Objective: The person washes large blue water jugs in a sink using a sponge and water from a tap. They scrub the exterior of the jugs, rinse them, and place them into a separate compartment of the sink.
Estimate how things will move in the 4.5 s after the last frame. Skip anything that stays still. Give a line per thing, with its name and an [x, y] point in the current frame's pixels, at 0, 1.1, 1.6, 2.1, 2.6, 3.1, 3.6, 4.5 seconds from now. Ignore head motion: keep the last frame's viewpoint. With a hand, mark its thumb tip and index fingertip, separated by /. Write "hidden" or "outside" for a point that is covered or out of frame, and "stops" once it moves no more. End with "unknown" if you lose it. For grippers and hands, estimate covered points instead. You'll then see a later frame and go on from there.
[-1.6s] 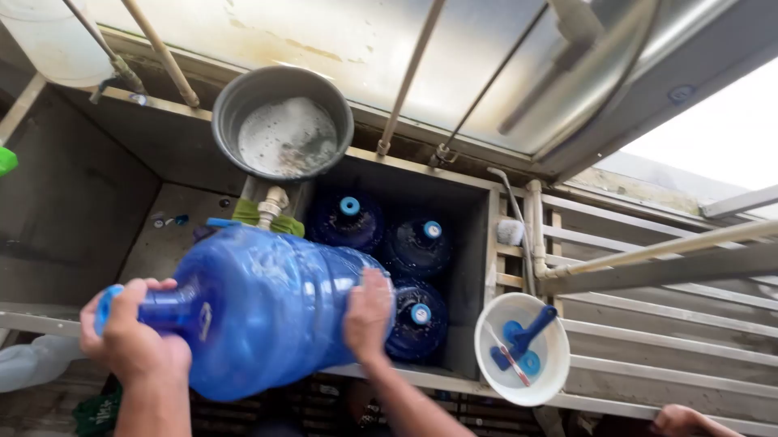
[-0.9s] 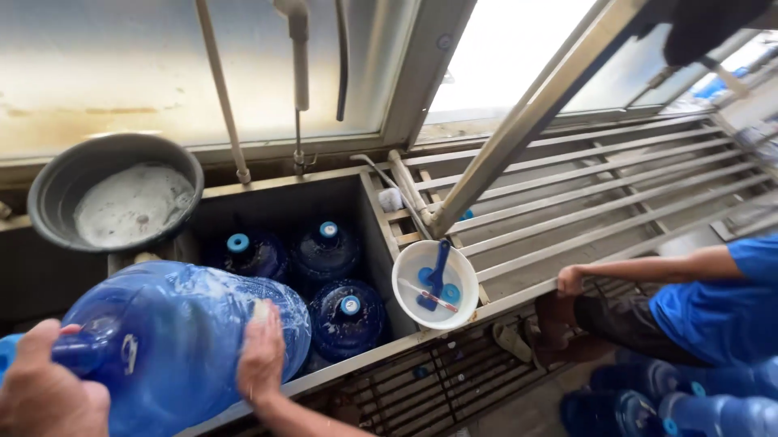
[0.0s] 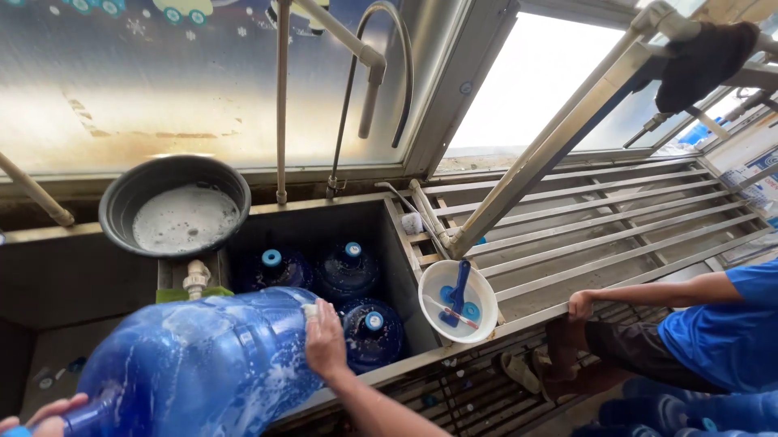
large blue water jug: [194, 364] [190, 345] [193, 361] [203, 344] [203, 359] [188, 354] [183, 370] [176, 361]
soapy sponge: [311, 312] [213, 321] [229, 284] [165, 306] [318, 316] [191, 278] [251, 341] [202, 319]
round light-blue jug cap: [15, 432] [11, 387] [18, 406] [35, 366] outside [63, 368] outside outside
left hand: [75, 410]/[65, 387] [102, 418]/[68, 348] [75, 373]/[33, 372] [87, 332]/[39, 350] [41, 377]/outside [133, 353]/[86, 341] [11, 400]/outside [39, 364]/outside
right hand: [311, 313]/[316, 297] [206, 346]/[203, 302] [233, 287]/[213, 277] [156, 339]/[144, 301] [301, 329]/[308, 308] [154, 291]/[143, 267] [214, 359]/[211, 330] [153, 350]/[152, 322]

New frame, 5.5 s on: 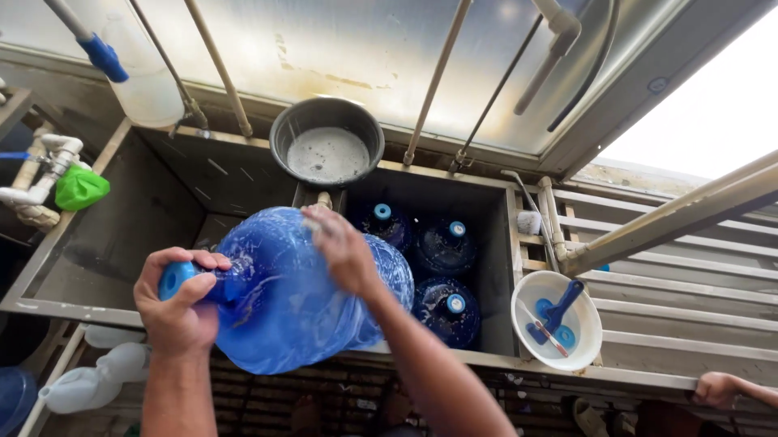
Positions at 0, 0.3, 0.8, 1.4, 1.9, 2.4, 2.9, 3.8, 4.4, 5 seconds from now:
large blue water jug: [304, 291] [290, 299] [231, 286] outside [15, 268] [69, 224] [72, 212] [29, 217] outside outside
soapy sponge: [314, 226] [418, 299] [389, 264] [332, 198] [333, 146] stops
round light-blue jug cap: [177, 282] [119, 296] outside outside outside [44, 107] [73, 111] [15, 125] outside outside
dark blue pipe nozzle: [105, 58] [105, 58] [105, 58] [105, 58] [105, 58] [106, 62] [73, 72] [67, 81] [63, 87] [76, 70]
left hand: [210, 276]/[191, 259] [155, 271]/[130, 276] [67, 270]/[19, 284] outside outside [66, 120]/[51, 110] [89, 127]/[87, 114] [44, 141]/[30, 125] [17, 146]/outside [30, 146]/[9, 138]
right hand: [322, 233]/[308, 214] [414, 294]/[419, 284] [383, 262]/[370, 275] [313, 184]/[304, 203] [233, 124]/[248, 119] [81, 46]/[96, 60] [51, 32]/[75, 65] [86, 39]/[86, 66] [34, 55]/[66, 87] [53, 86]/[87, 100]

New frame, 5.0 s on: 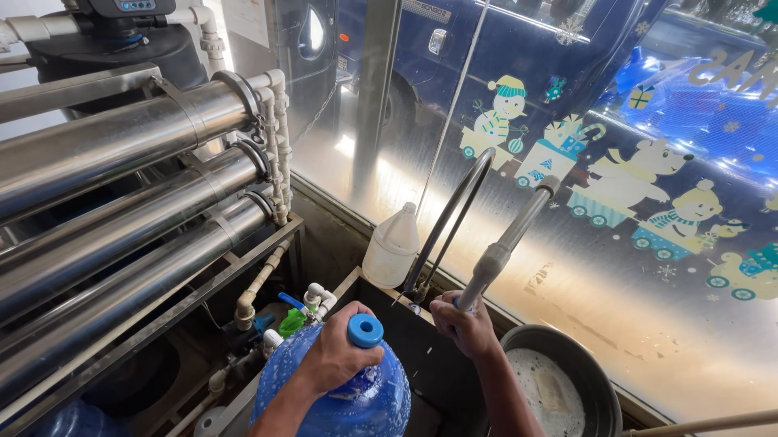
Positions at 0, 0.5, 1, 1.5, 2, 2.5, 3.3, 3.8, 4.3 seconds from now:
large blue water jug: [340, 391] [352, 394] [381, 399] [402, 426] [406, 429] [405, 429] outside outside [396, 432]
round light-blue jug cap: [365, 329] [374, 326] [422, 290] [458, 311] [470, 316] [471, 315] [459, 327] hidden hidden
dark blue pipe nozzle: [460, 307] [473, 296] [492, 326] [507, 351] outside outside hidden hidden outside
left hand: [389, 351]/[374, 333] [391, 345]/[379, 329] [439, 312]/[426, 298] [472, 331]/[459, 321] [480, 337]/[465, 317] [480, 325]/[478, 318] [485, 344]/[469, 336] [468, 335]/[466, 325] [464, 340]/[460, 332]
right hand: [431, 308]/[448, 328] [439, 295]/[456, 320] [456, 275]/[470, 301] [486, 348]/[490, 339] outside outside [449, 285]/[462, 298] [443, 291]/[453, 307] [421, 282]/[431, 309]

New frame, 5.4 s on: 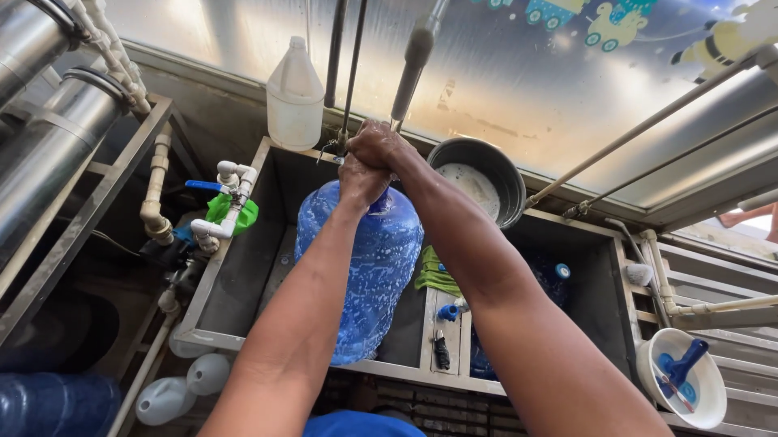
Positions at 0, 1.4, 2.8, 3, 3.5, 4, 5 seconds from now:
large blue water jug: [365, 267] [365, 263] [339, 216] [338, 217] [315, 208] [247, 240] [340, 304]
left hand: [390, 166]/[381, 160] [392, 188]/[368, 169] [289, 128]/[270, 114] [302, 126]/[289, 99] [246, 140]/[222, 121] [36, 298]/[38, 293] [304, 288]/[311, 314]
right hand: [352, 147]/[358, 150] [403, 320]/[414, 335] [404, 247]/[382, 253] [408, 245]/[389, 251] [403, 218]/[390, 225] [329, 128]/[328, 139] [366, 305]/[379, 276]

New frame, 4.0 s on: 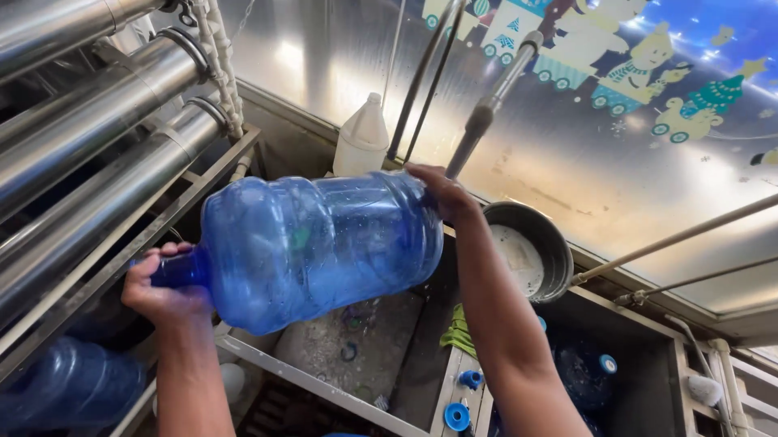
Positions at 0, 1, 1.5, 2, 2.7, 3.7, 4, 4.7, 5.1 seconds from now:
large blue water jug: [319, 249] [377, 342] [390, 305] [392, 285] [381, 278] [388, 298] stops
blue valve lever: [282, 199] [282, 199] [282, 199] [305, 206] hidden hidden hidden hidden [265, 236]
left hand: [152, 262]/[153, 259] [346, 310]/[346, 339] [367, 259]/[364, 246] [316, 218]/[303, 217] [321, 216]/[312, 214] [314, 220]/[305, 220] [317, 223]/[308, 223] [314, 227]/[307, 226] [315, 233]/[318, 212]
right hand: [404, 167]/[400, 176] [400, 341]/[418, 316] [383, 322]/[390, 306] [375, 251]/[396, 252] [375, 277]/[392, 267] [407, 215]/[419, 222] [414, 218]/[424, 222] [422, 220]/[432, 221] [439, 210]/[435, 222]

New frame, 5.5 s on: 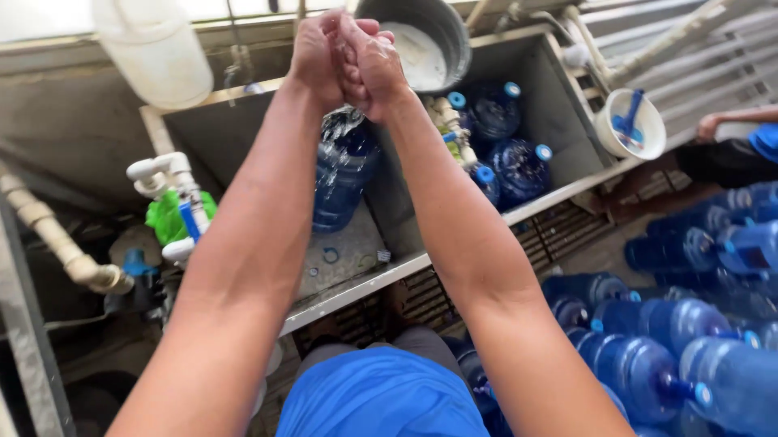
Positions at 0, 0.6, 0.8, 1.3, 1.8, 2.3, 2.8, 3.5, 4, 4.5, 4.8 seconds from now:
large blue water jug: hidden outside outside outside outside outside outside [604, 278] [359, 143] [322, 131] [324, 149]
left hand: [343, 33]/[362, 49] [335, 30]/[349, 31] [354, 90]/[358, 117] [481, 240]/[472, 240] [650, 346]/[640, 345] [689, 390]/[682, 395] [669, 362]/[662, 364] [613, 314]/[665, 263] [420, 85]/[424, 41] outside [359, 6]/outside
right hand: [340, 17]/[353, 61] [467, 181]/[464, 187] [507, 248]/[501, 248] [592, 377]/[593, 379] outside outside outside [667, 306]/[703, 280] [464, 66]/[463, 55] [413, 60]/[413, 49] [396, 73]/[392, 52]

